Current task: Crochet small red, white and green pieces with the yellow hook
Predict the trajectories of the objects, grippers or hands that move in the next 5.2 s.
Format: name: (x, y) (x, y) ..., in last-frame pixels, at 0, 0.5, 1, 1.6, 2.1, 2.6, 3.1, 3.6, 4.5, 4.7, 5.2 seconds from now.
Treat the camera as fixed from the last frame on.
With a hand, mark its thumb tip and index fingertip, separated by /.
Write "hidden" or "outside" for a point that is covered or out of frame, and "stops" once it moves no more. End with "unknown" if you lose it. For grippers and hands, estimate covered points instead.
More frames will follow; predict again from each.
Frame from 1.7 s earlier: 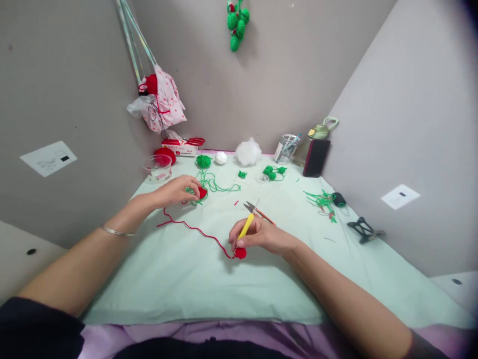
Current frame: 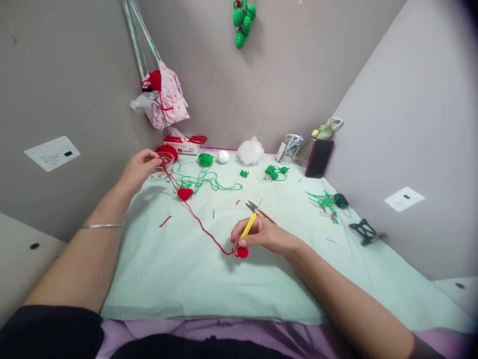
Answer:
yellow crochet hook: (248, 225) (247, 226) (250, 226) (261, 233) (263, 246) (263, 257) (260, 263) (259, 258) (257, 246) (252, 248) (261, 252)
small red crochet piece: (243, 252) (242, 253) (244, 252) (257, 261) (253, 270) (255, 291) (257, 300) (256, 289) (245, 273) (243, 274) (259, 278)
small red yarn ball: (184, 193) (178, 196) (171, 196) stops
loose green yarn strand: (205, 182) (205, 182) (201, 182) (198, 191) (201, 199) (202, 203) (195, 191) (201, 200) stops
left hand: (165, 160)/(165, 161) (156, 159)/(152, 157) (199, 168)/(198, 163) (223, 219)/(220, 222) (232, 255)/(239, 255) (240, 229)/(242, 260) (225, 209)/(217, 212) (258, 186)/(256, 179) (244, 233)/(241, 242) (231, 220)/(228, 226) (250, 244)/(254, 227)
right hand: (238, 245)/(233, 240) (237, 247)/(232, 241) (239, 245)/(234, 240) (250, 244)/(238, 241) (247, 254)/(248, 258) (246, 270)/(245, 273) (247, 277)/(245, 283) (247, 271)/(244, 274) (240, 253)/(235, 246) (234, 256)/(232, 257) (249, 258)/(245, 265)

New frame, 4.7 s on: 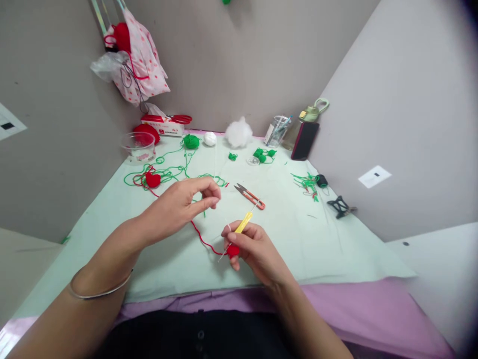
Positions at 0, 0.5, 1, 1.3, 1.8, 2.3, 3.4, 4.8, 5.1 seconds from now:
yellow crochet hook: (242, 225) (250, 229) (251, 228) (251, 225) (287, 232) (287, 244) (275, 264) (294, 231) (289, 236)
small red crochet piece: (233, 250) (248, 252) (256, 264) (250, 259) (258, 247) (247, 237) (246, 238) (243, 232) (251, 235)
left hand: (220, 200)/(217, 206) (240, 221)/(243, 206) (228, 207)/(232, 237) (242, 224)/(252, 222) (250, 224)/(252, 216) (251, 232)/(248, 203) (251, 228)/(248, 205) (246, 225)/(248, 206) (250, 230)/(251, 208)
right hand: (224, 234)/(222, 236) (239, 235)/(234, 242) (242, 241)/(237, 249) (241, 237)/(238, 246) (261, 237)/(259, 234) (252, 231)/(248, 224) (254, 232)/(249, 223) (272, 225)/(264, 224) (264, 227)/(257, 225)

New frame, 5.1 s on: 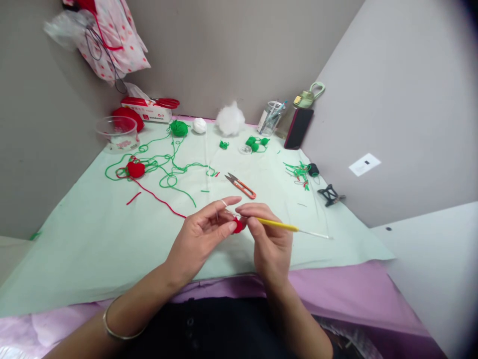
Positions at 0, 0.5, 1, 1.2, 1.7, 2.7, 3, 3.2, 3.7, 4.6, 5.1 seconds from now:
yellow crochet hook: (277, 225) (286, 219) (285, 215) (282, 215) (281, 212) (299, 256) (299, 231) (296, 248) (302, 253) (298, 225) (299, 224)
small red crochet piece: (238, 225) (228, 220) (229, 226) (233, 230) (235, 227) (239, 233) (238, 232) (238, 232) (236, 231) (242, 234) (242, 229)
left hand: (238, 220)/(239, 197) (237, 213)/(239, 200) (236, 217)/(239, 198) (241, 221)/(241, 200) (240, 228)/(241, 203) (242, 229)/(243, 205) (239, 227)/(245, 208) (240, 227)/(245, 208) (239, 226)/(243, 206) (246, 232)/(245, 202) (241, 224)/(245, 203)
right hand: (252, 216)/(244, 214) (255, 215)/(247, 212) (260, 211)/(254, 211) (258, 212)/(252, 213) (261, 210)/(252, 215) (260, 232)/(249, 230) (269, 227)/(256, 230) (262, 233)/(248, 233) (263, 238)/(250, 236) (275, 221)/(265, 225) (274, 221)/(264, 226)

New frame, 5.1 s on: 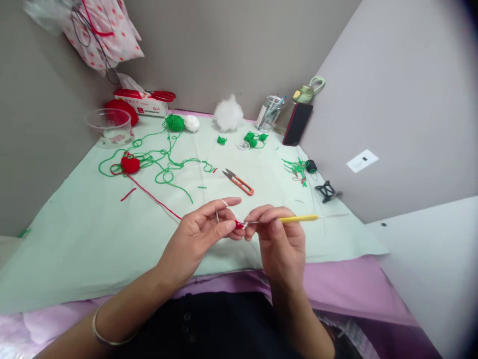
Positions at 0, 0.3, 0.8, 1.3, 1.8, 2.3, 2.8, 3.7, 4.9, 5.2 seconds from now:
yellow crochet hook: (297, 219) (305, 238) (303, 248) (301, 230) (301, 239) (297, 238) (300, 227) (287, 233) (284, 224) (276, 224)
small red crochet piece: (239, 225) (236, 223) (234, 222) (238, 224) (233, 223) (239, 225) (236, 225) (240, 225) (229, 226) (237, 221)
left hand: (238, 220)/(242, 199) (236, 216)/(240, 200) (241, 223)/(239, 200) (242, 223)/(241, 199) (240, 222)/(239, 202) (244, 225)/(240, 200) (239, 222)/(240, 201) (243, 225)/(240, 199) (229, 208)/(232, 221) (239, 217)/(243, 216)
right hand: (272, 217)/(261, 222) (266, 228)/(254, 229) (261, 232)/(249, 230) (271, 223)/(259, 224) (265, 228)/(252, 227) (259, 227)/(248, 226) (272, 222)/(260, 223) (256, 224)/(246, 222) (253, 221)/(242, 225) (246, 218)/(235, 220)

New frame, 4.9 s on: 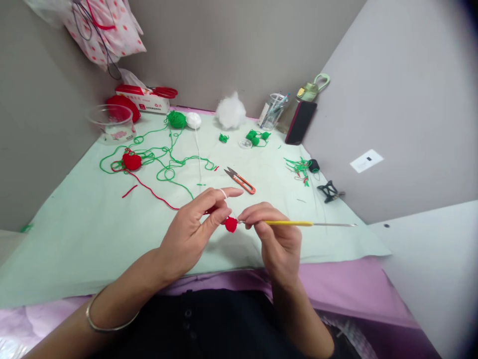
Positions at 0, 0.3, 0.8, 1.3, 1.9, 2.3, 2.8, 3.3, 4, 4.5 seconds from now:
yellow crochet hook: (288, 223) (279, 223) (274, 231) (272, 252) (270, 265) (284, 251) (278, 228) (284, 216) (279, 214) (285, 217)
small red crochet piece: (231, 224) (239, 219) (233, 222) (234, 222) (233, 219) (233, 227) (237, 223) (228, 222) (232, 225) (227, 228)
left hand: (231, 206)/(234, 220) (241, 216)/(245, 215) (222, 198)/(230, 191) (236, 220)/(239, 193) (240, 217)/(232, 189) (238, 221)/(238, 195) (241, 222)/(239, 194) (235, 214)/(238, 195) (233, 222)/(239, 198) (230, 219)/(238, 201)
right hand: (255, 220)/(244, 224) (248, 217)/(237, 219) (242, 221)/(231, 223) (240, 224)/(231, 217) (244, 231)/(235, 220) (248, 231)/(238, 223) (246, 218)/(237, 213) (258, 212)/(248, 211) (254, 212)/(245, 212) (259, 217)/(246, 221)

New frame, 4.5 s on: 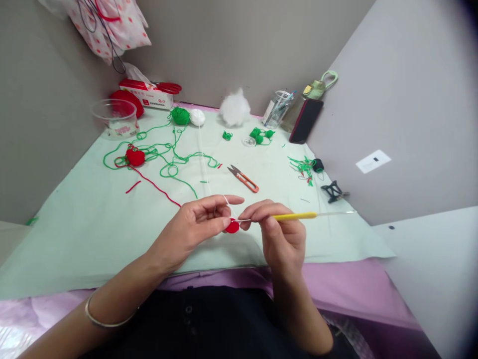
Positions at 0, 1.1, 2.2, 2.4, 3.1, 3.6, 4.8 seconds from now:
yellow crochet hook: (293, 216) (257, 269) (278, 218) (279, 219) (278, 214) (282, 206) (294, 221)
small red crochet piece: (232, 226) (237, 217) (232, 216) (233, 217) (232, 219) (231, 222) (227, 215)
left hand: (235, 217)/(243, 199) (239, 216)/(238, 189) (241, 218)/(241, 194) (240, 214)/(240, 192) (243, 223)/(244, 195) (233, 216)/(239, 199) (231, 211)/(233, 191)
right hand: (265, 215)/(252, 220) (239, 230)/(229, 222) (248, 213)/(239, 210) (250, 214)/(240, 211) (251, 212)/(241, 211) (263, 207)/(249, 213) (262, 211)/(250, 210)

